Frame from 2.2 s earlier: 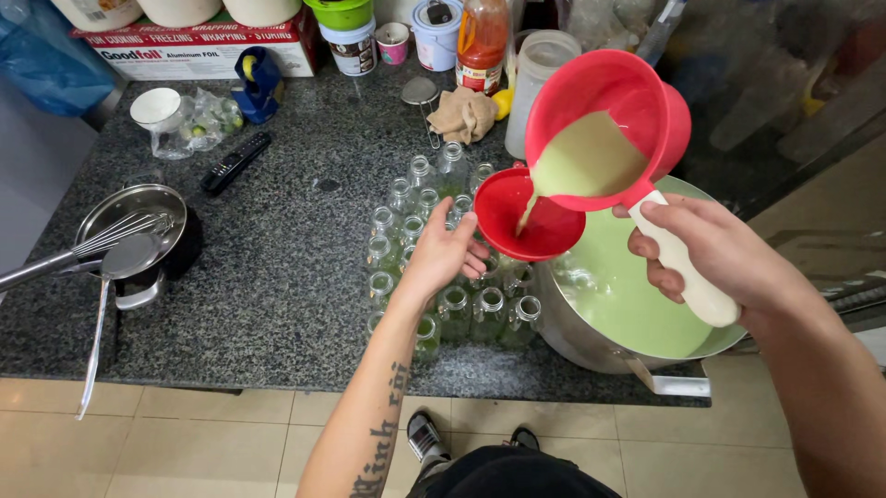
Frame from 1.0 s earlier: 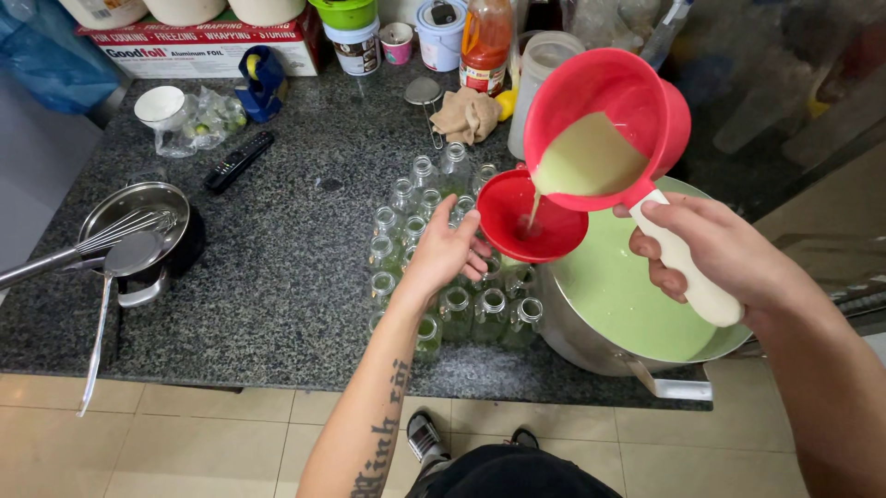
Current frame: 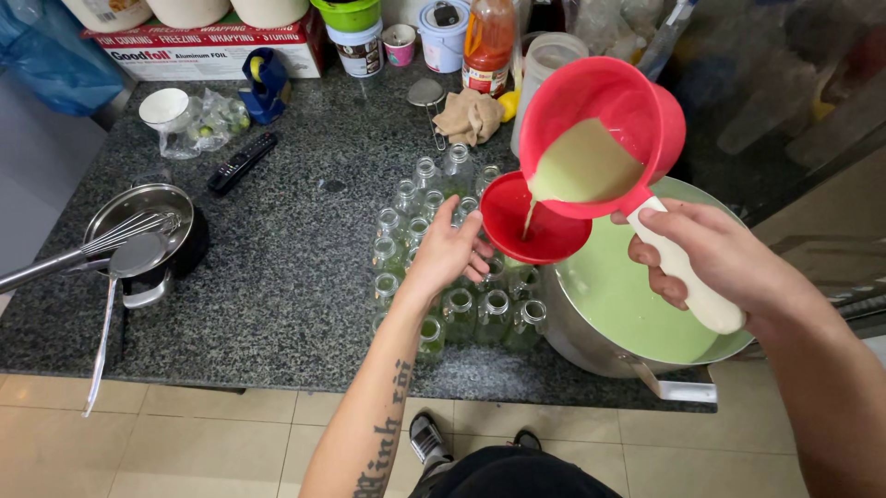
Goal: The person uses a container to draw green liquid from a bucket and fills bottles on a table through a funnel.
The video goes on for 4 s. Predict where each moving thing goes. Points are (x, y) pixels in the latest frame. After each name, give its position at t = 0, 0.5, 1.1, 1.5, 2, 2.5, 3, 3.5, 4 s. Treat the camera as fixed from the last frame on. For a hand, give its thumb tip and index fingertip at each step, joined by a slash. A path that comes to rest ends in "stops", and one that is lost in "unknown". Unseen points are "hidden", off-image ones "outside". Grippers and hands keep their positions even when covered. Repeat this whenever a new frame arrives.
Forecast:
red scoop with white handle: (606, 145) (607, 145) (662, 127) (687, 135) (665, 161) (647, 187) (640, 186) (636, 174) (633, 176)
red funnel: (536, 221) (536, 221) (529, 211) (522, 202) (538, 252) stops
left hand: (479, 212)/(452, 194) (487, 211)/(457, 192) (490, 230)/(472, 191) (485, 229)/(475, 188) (501, 265)/(482, 222) (506, 262)/(486, 222) (505, 259)/(489, 223) (493, 238)/(466, 215) (490, 233)/(462, 213)
right hand: (645, 213)/(633, 231) (646, 214)/(636, 234) (705, 196)/(681, 213) (733, 205)/(689, 220) (713, 238)/(691, 250) (682, 257)/(700, 289) (681, 259)/(699, 290) (687, 248)/(656, 252) (680, 250)/(657, 259)

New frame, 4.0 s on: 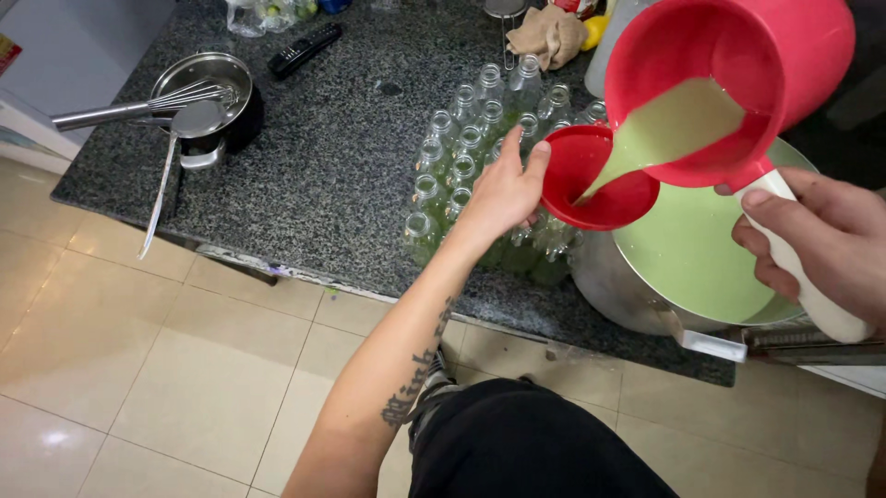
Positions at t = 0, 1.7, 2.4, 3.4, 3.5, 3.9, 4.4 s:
red scoop with white handle: (727, 97) (759, 88) (735, 211) (818, 138) (810, 129) (753, 120) (731, 121)
left hand: (547, 138)/(520, 120) (491, 374)/(489, 338) (514, 375)/(516, 344) (553, 176)/(537, 138) (551, 177)/(538, 141) (548, 174)/(546, 144) (551, 172)/(533, 139)
right hand: (757, 188)/(725, 199) (791, 195)/(757, 200) (736, 272)/(736, 290) (847, 223)/(802, 230) (837, 218)/(793, 225) (779, 205)/(753, 226) (755, 202)/(750, 228)

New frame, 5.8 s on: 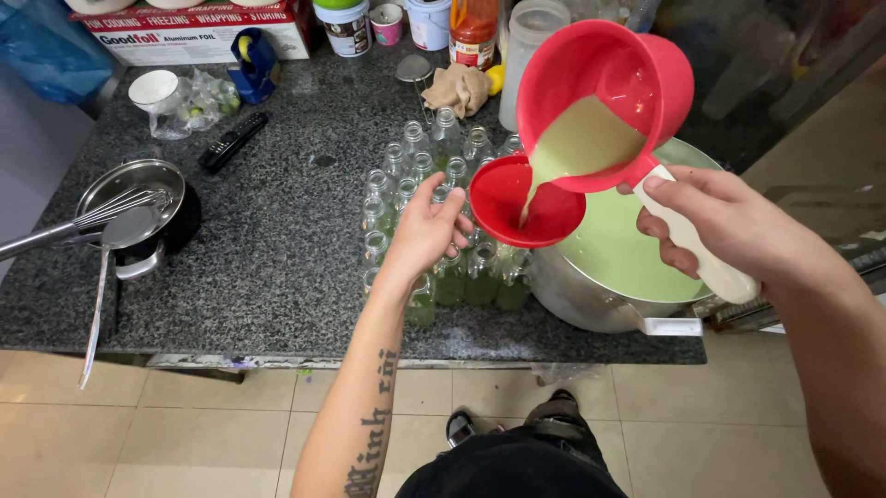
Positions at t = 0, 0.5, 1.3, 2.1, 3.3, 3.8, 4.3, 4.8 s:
red scoop with white handle: (609, 116) (607, 115) (603, 118) (617, 108) (675, 114) (631, 152) (623, 149) (599, 155)
red funnel: (526, 202) (526, 202) (526, 202) (526, 202) (528, 211) (536, 234) stops
left hand: (460, 189)/(440, 170) (459, 190)/(438, 170) (460, 190)/(443, 171) (490, 201)/(454, 181) (481, 235)/(467, 191) (497, 250)/(477, 209) (500, 246)/(475, 210) (501, 238)/(480, 212)
right hand: (648, 178)/(642, 204) (643, 176)/(645, 206) (643, 180)/(622, 206) (668, 175)/(645, 196) (738, 179)/(704, 201) (679, 214)/(700, 247) (673, 222)/(697, 255) (658, 243)/(686, 266)

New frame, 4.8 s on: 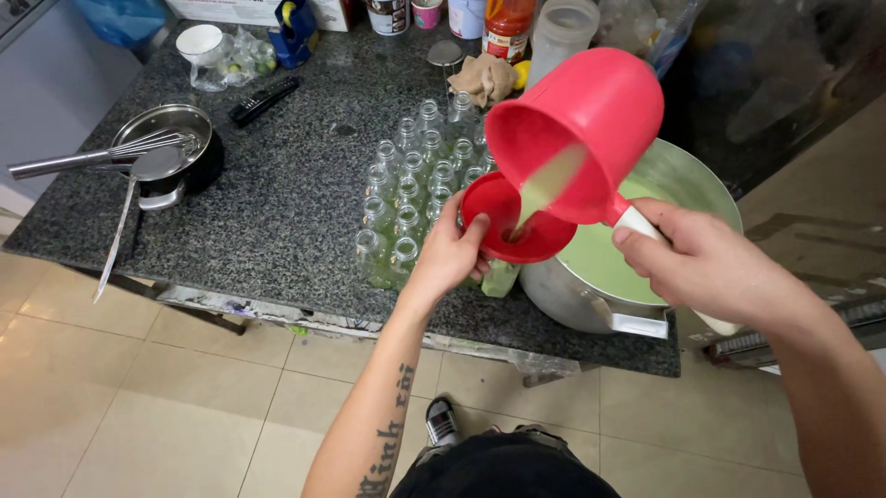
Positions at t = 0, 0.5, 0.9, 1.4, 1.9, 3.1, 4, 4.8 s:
red scoop with white handle: (579, 142) (553, 165) (671, 162) (626, 215) (657, 199) (610, 153) (604, 146) (602, 139)
left hand: (482, 215)/(471, 190) (479, 212)/(474, 188) (482, 216)/(470, 189) (483, 217)/(470, 189) (480, 219)/(469, 190) (481, 225)/(462, 192) (474, 216)/(451, 193) (455, 207)/(436, 189)
right hand: (622, 234)/(644, 259) (609, 246)/(631, 270) (696, 221)/(690, 233) (645, 254)/(645, 267) (703, 228)/(676, 239) (669, 217)/(666, 236) (659, 212)/(658, 235) (658, 203)/(650, 230)

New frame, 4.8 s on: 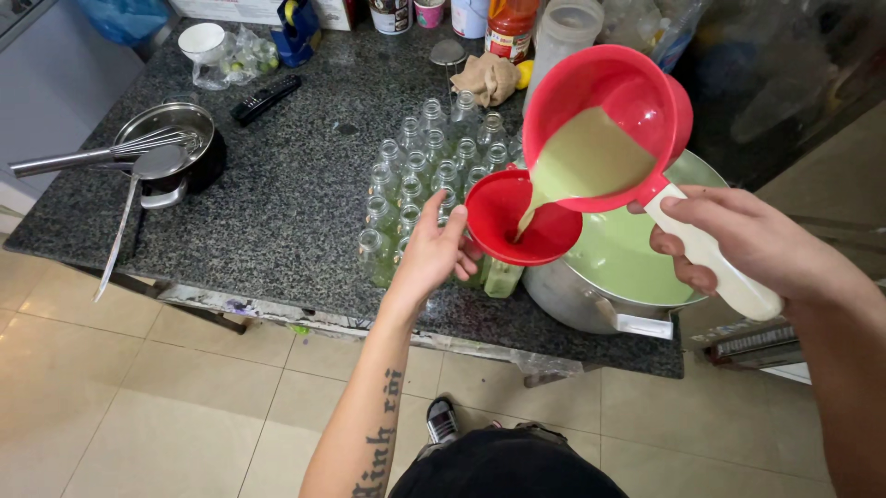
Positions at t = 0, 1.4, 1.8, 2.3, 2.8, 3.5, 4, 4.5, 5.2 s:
red scoop with white handle: (611, 137) (609, 129) (608, 125) (604, 127) (603, 128) (596, 131) (595, 134) (595, 135) (670, 111)
left hand: (461, 206)/(441, 187) (451, 202)/(432, 185) (452, 206)/(433, 187) (453, 206)/(434, 188) (452, 207)/(435, 188) (452, 207)/(435, 188) (453, 209)/(436, 190) (457, 209)/(440, 187) (480, 220)/(474, 179)
right hand: (667, 202)/(658, 229) (662, 196)/(635, 216) (659, 194)/(655, 221) (659, 197)/(630, 215) (661, 200)/(628, 217) (656, 198)/(625, 217) (655, 201)/(622, 221) (653, 202)/(621, 222) (729, 180)/(680, 201)

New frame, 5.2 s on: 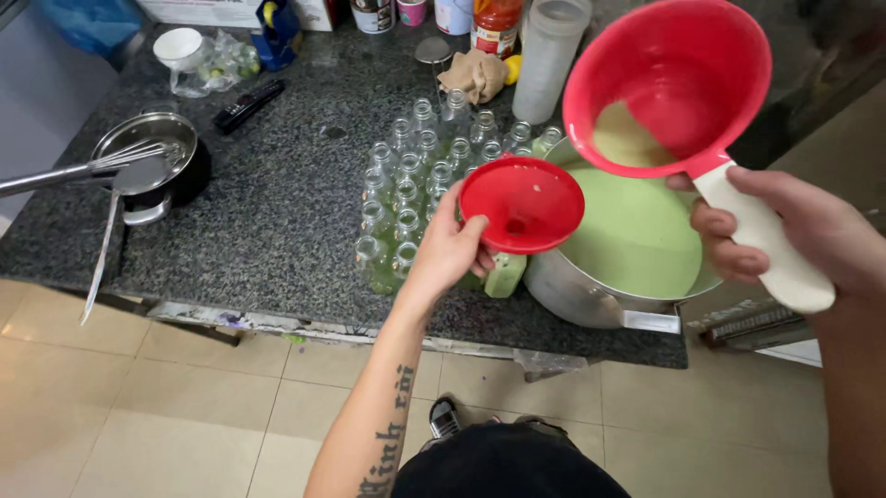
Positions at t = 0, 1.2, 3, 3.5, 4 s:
red scoop with white handle: (673, 102) (678, 197) hidden hidden (689, 193)
red funnel: (521, 206) (643, 187) hidden hidden (673, 192)
small glass bottle: (504, 275) (504, 275) (299, 83) (301, 77) (316, 30)
left hand: (482, 221)/(472, 179) (534, 219)/(519, 195) (292, 60)/(279, 57) (297, 63)/(280, 53) (511, 182)/(502, 173)
right hand: (736, 171)/(686, 193) (717, 251)/(683, 265) unknown

